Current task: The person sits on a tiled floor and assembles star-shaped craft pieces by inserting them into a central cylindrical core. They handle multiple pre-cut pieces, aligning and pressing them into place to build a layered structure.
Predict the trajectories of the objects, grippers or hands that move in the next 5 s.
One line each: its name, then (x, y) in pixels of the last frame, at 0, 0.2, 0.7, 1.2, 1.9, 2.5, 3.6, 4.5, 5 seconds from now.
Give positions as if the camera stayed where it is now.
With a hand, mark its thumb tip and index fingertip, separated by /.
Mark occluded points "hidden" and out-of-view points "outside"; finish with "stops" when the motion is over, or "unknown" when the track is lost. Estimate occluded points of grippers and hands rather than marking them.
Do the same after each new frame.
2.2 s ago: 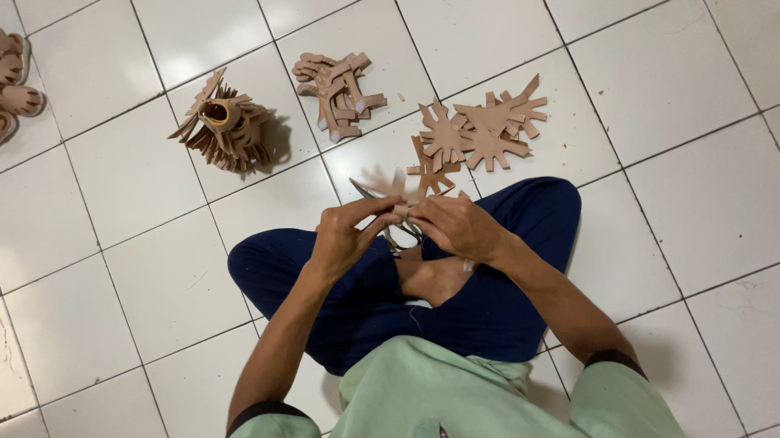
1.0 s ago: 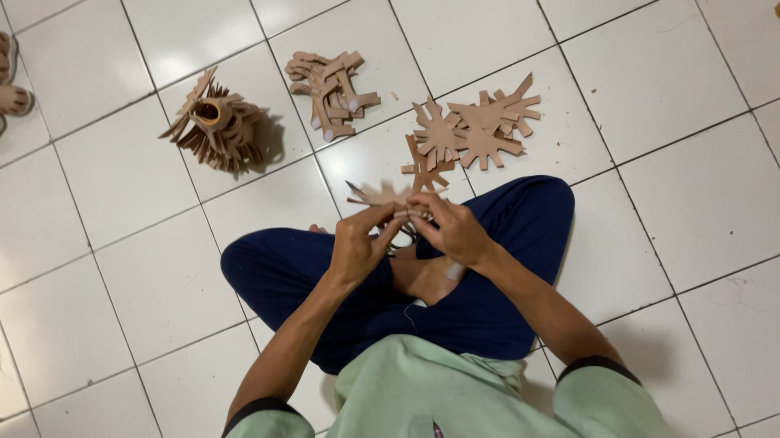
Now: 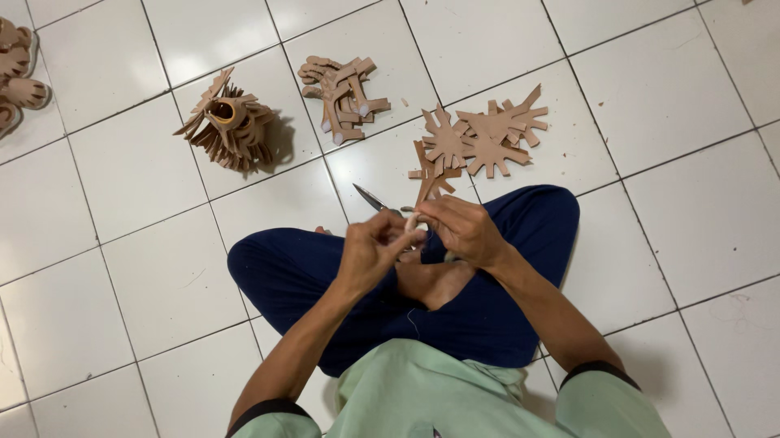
tan star-shaped cutout: (409, 224) (409, 194) (404, 208) (395, 217) (399, 198) (394, 233) (397, 192) (378, 173) (384, 180)
tan branched strap with white tip: (448, 263) (449, 262) (441, 279) (421, 276) (421, 277) (427, 286) (431, 245) (408, 244) (396, 244)
left hand: (416, 234)/(412, 226) (403, 222)/(404, 196) (397, 232)/(393, 220) (389, 227)/(385, 218) (398, 229)/(396, 212) (403, 239)/(402, 231) (391, 199)/(398, 205) (391, 187)/(387, 179) (390, 189)/(392, 188)
right hand: (419, 220)/(420, 206) (422, 213)/(424, 200) (419, 230)/(422, 217) (404, 231)/(410, 220) (410, 232)/(414, 212) (405, 244)/(399, 229) (403, 209)/(402, 185) (394, 197)/(390, 177) (395, 197)/(393, 185)

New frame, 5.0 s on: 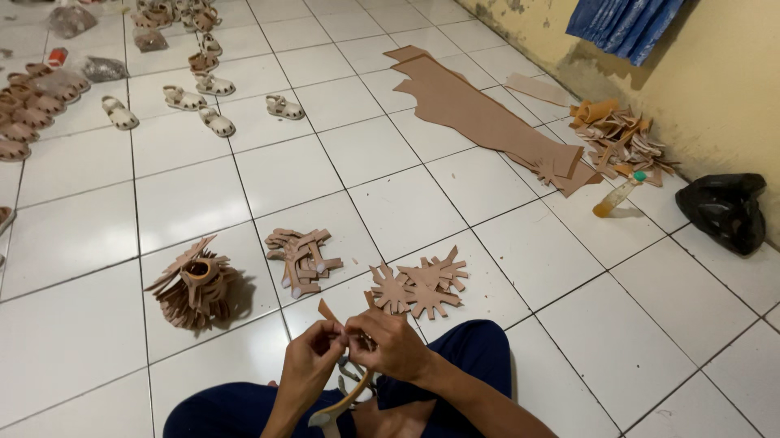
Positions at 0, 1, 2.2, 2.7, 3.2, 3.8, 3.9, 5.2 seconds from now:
tan star-shaped cutout: (340, 326) (332, 311) (339, 315) (326, 318) (352, 353) (346, 348) (345, 346) (339, 348)
tan branched strap with white tip: (353, 392) (358, 381) (363, 371) (425, 354) (429, 370) (418, 387) (409, 391) (368, 387)
left hand: (345, 336)/(347, 334) (329, 322)/(336, 321) (337, 321)/(347, 319) (342, 334)/(336, 305) (339, 352)/(332, 335) (339, 347)/(333, 343) (337, 347)/(331, 344) (325, 326)/(329, 328)
right hand: (351, 341)/(349, 329) (342, 333)/(335, 310) (344, 336)/(345, 323) (341, 326)/(340, 300) (347, 350)/(332, 325) (344, 352)/(339, 336) (341, 352)/(337, 337) (338, 338)/(332, 320)

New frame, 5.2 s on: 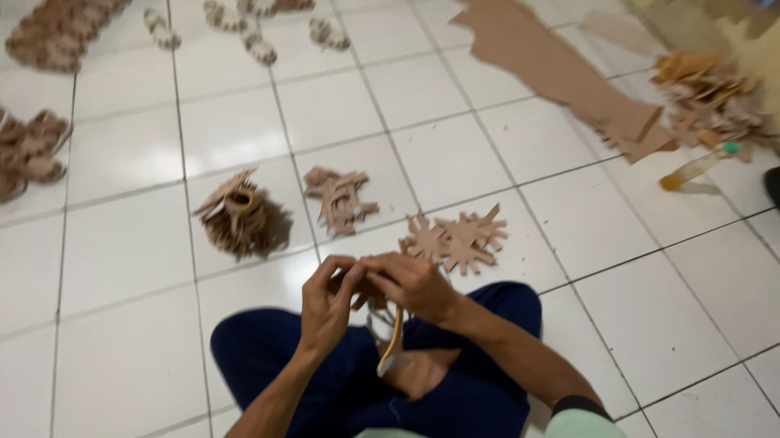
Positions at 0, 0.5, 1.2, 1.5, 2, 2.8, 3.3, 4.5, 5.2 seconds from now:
tan star-shaped cutout: (372, 290) (375, 286) (381, 284) (378, 284) (379, 288) (372, 272) (355, 231) (341, 253) (352, 271)
tan branched strap with white tip: (396, 328) (411, 317) (405, 307) (404, 301) (397, 261) (418, 268) (402, 298) (368, 275) (375, 304)
left hand: (359, 267)/(363, 269) (375, 270)/(369, 256) (370, 246)/(370, 244) (359, 237)/(358, 236) (366, 239)/(361, 238) (338, 235)/(338, 223) (381, 284)/(375, 246) (356, 273)/(365, 266) (362, 301)/(365, 295)
right hand: (371, 280)/(368, 262) (380, 275)/(379, 260) (377, 262)/(382, 252) (376, 261)/(378, 252) (377, 264)/(374, 242) (382, 251)/(380, 237) (383, 242)/(376, 240) (369, 273)/(365, 260) (380, 294)/(377, 274)

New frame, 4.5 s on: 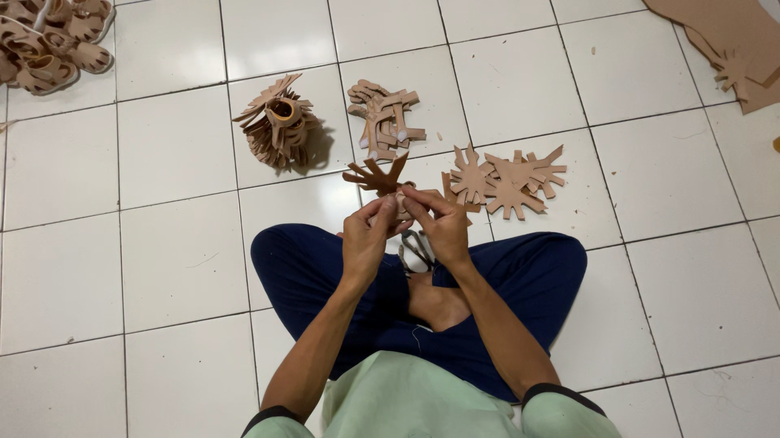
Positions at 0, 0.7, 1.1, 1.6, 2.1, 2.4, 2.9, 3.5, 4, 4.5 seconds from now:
tan star-shaped cutout: (380, 180) (390, 200) (382, 209) (356, 191) (265, 102) (258, 96) (251, 103) stops
tan branched strap with white tip: (406, 207) (409, 237) (407, 248) (365, 215) (278, 117) (268, 118) (261, 114) stops
tan branched strap with white tip: (375, 113) (375, 113) (375, 113) (375, 113) (375, 113) (375, 113) (376, 112) (371, 207) (432, 281) (472, 246)
left hand: (393, 202)/(403, 196) (395, 231)/(399, 225) (397, 239)/(402, 238) (360, 216)/(355, 200) (315, 193)/(328, 186) (324, 192)/(332, 186) (325, 197)/(332, 190) (363, 189)/(358, 183) (411, 234)/(411, 230) (470, 230)/(465, 225)
right hand: (406, 204)/(403, 190) (414, 227)/(414, 206) (417, 235)/(415, 219) (380, 205)/(377, 190) (295, 104)/(290, 89) (284, 114)/(284, 96) (367, 127)/(375, 102) (376, 201)/(376, 183) (414, 243)/(415, 227) (465, 238)/(467, 228)

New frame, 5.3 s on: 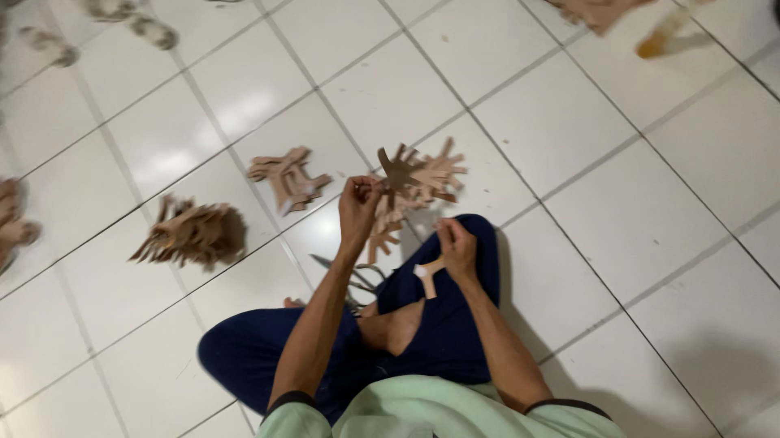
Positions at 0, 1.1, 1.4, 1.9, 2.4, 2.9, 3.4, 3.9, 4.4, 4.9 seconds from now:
tan star-shaped cutout: (400, 174) (309, 250) (308, 246) (293, 228) (288, 243) (292, 260) (313, 266) (289, 242) (300, 238) (302, 238)
tan branched strap with white tip: (434, 265) (358, 304) (341, 283) (342, 302) (336, 307) (344, 306) (355, 296) (319, 296) (314, 283) (319, 292)
left hand: (381, 181)/(376, 179) (322, 269)/(319, 263) (328, 279)/(320, 259) (304, 259)/(300, 243) (299, 263)/(290, 253) (305, 269)/(297, 247) (312, 276)/(311, 257) (297, 261)/(288, 255) (296, 257)/(285, 260) (306, 251)/(315, 254)
right hand: (438, 220)/(436, 221) (342, 244)/(335, 237) (337, 231)/(331, 226) (322, 262)/(322, 264) (308, 262)/(309, 258) (324, 270)/(324, 256) (329, 270)/(334, 261) (305, 269)/(294, 253) (316, 259)/(302, 247) (314, 258)/(303, 244)

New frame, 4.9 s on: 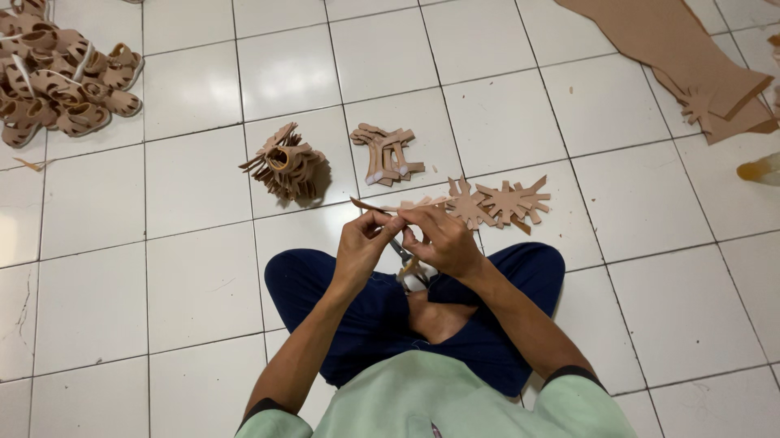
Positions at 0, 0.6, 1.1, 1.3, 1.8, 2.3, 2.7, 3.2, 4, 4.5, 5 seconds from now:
tan star-shaped cutout: (408, 208) (403, 212) (397, 195) (394, 203) (406, 208) (409, 214) (401, 216) (393, 219) (386, 237) (405, 180) (406, 184)
tan branched strap with white tip: (412, 260) (407, 265) (404, 225) (409, 267) (417, 268) (423, 272) (398, 279) (420, 280) (424, 292) (430, 258) (438, 251)
left hand: (400, 221)/(402, 227) (399, 233)/(398, 236) (394, 228)/(391, 221) (388, 228)/(390, 228) (399, 230)/(400, 236) (390, 232)/(390, 238) (386, 230)/(383, 225) (385, 236)/(387, 229) (388, 233)/(384, 229) (414, 247)/(422, 214) (394, 230)/(384, 197)
right hand: (405, 231)/(405, 214) (404, 238)/(401, 218) (409, 214)/(409, 206) (396, 235)/(394, 220) (405, 234)/(406, 224) (398, 246)/(396, 227) (393, 240)/(396, 220) (394, 246)/(392, 220) (393, 256)/(393, 239) (426, 201)/(419, 197) (429, 205)/(419, 199)

